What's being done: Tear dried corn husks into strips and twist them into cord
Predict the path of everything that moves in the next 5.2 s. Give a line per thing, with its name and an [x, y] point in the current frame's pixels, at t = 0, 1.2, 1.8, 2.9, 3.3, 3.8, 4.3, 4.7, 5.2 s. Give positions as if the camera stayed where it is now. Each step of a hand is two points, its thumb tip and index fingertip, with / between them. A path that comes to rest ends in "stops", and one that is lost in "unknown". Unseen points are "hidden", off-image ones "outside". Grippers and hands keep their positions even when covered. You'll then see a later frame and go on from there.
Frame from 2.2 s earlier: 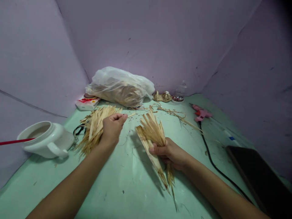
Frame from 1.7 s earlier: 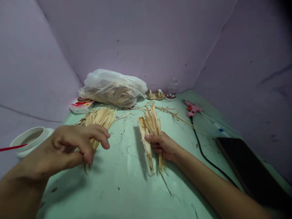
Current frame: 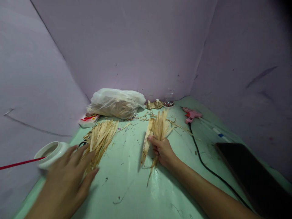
bundle of corn husk strips: [159, 132] [162, 132] [151, 135] [148, 137] [165, 128] [150, 138] [147, 139] [146, 139] [162, 127]
dried corn husk leaf: [147, 141] [149, 139] [141, 148] [136, 143] [131, 146] [140, 152] [140, 153] [140, 153] [132, 141]
right hand: [148, 136]/[155, 141] [150, 134]/[157, 139] [140, 145]/[146, 148] [142, 140]/[145, 145] [158, 126]/[163, 130] [139, 145]/[145, 148] [139, 146]/[144, 150] [140, 143]/[143, 147] [159, 126]/[162, 127]

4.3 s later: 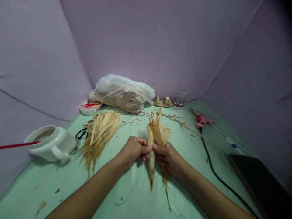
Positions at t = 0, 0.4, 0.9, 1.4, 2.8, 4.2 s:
bundle of corn husk strips: [160, 139] [160, 138] [182, 127] [166, 136] [163, 138] [162, 139]
dried corn husk leaf: [151, 153] [151, 153] [141, 137] [150, 152] [151, 156] [149, 159]
left hand: [154, 149]/[149, 151] [153, 144]/[148, 148] [144, 140]/[140, 142] [156, 149]/[150, 151] [153, 146]/[149, 147] [154, 147]/[149, 151]
right hand: [151, 145]/[155, 150] [152, 142]/[154, 147] [178, 126]/[180, 128] [155, 139]/[160, 141] [150, 145]/[154, 148] [152, 148]/[160, 151]

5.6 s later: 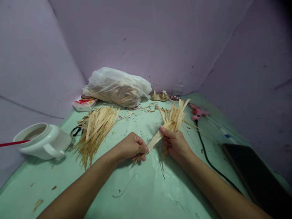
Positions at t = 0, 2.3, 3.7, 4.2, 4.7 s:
bundle of corn husk strips: [172, 123] hidden [169, 125] [166, 126] [165, 127]
left hand: [148, 151]/[146, 157] outside [158, 136]/[152, 137] [151, 135]/[151, 136] [154, 134]/[151, 136]

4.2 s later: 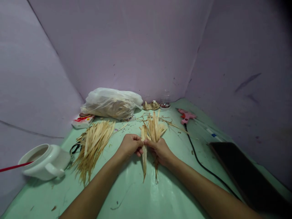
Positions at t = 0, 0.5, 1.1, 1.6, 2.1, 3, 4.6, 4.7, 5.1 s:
bundle of corn husk strips: [155, 134] [153, 135] [153, 136] [156, 131] [153, 134] [153, 135] [152, 133] [151, 134] [148, 141]
dried corn husk leaf: [144, 150] [145, 151] [147, 152] [136, 141] [138, 146] [145, 151] [121, 129] [121, 127] [133, 152]
left hand: [144, 144]/[143, 145] [144, 142]/[142, 145] [145, 143]/[144, 145] [135, 137]/[133, 138] [141, 140]/[140, 144] [144, 146]/[144, 147] [122, 127]/[121, 128] [124, 129]/[123, 130] [146, 138]/[149, 146]
right hand: [143, 141]/[145, 141] [144, 140]/[146, 145] [146, 142]/[146, 146] [151, 132]/[152, 135] [142, 139]/[146, 140] [145, 143]/[148, 145] [146, 136]/[152, 143] [144, 137]/[150, 146] [138, 153]/[141, 156]

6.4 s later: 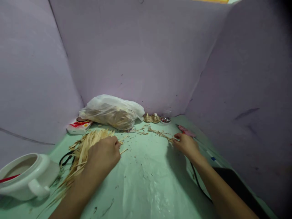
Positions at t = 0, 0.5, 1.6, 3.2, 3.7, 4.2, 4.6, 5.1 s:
twisted corn husk cord: [171, 139] [160, 141] [156, 145] [149, 152] [148, 151] [144, 145] [153, 142] [154, 142]
left hand: [119, 144]/[117, 149] [137, 160]/[136, 165] [153, 148]/[152, 152] [154, 163]/[154, 158] [153, 161]/[154, 159] [148, 150]/[146, 152] [152, 149]/[149, 153] [152, 147]/[152, 145]
right hand: [175, 139]/[175, 139] [162, 144]/[163, 148] [158, 150]/[159, 151] unknown

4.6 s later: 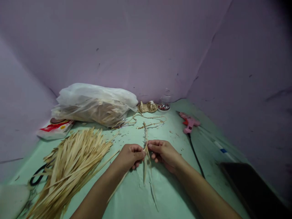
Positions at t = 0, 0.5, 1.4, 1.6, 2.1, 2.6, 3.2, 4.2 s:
left hand: [148, 153]/[144, 157] [148, 149]/[147, 144] [148, 151]/[148, 151] [147, 151]/[147, 150] [148, 152]/[147, 152] [145, 151]/[145, 156] [149, 150]/[146, 152] [147, 164]/[149, 165]
right hand: [148, 147]/[146, 146] [146, 150]/[147, 142] [150, 150]/[147, 148] [149, 151]/[147, 149] [150, 151]/[150, 145] [151, 154]/[152, 151] [150, 148]/[150, 145] [147, 152]/[149, 152]

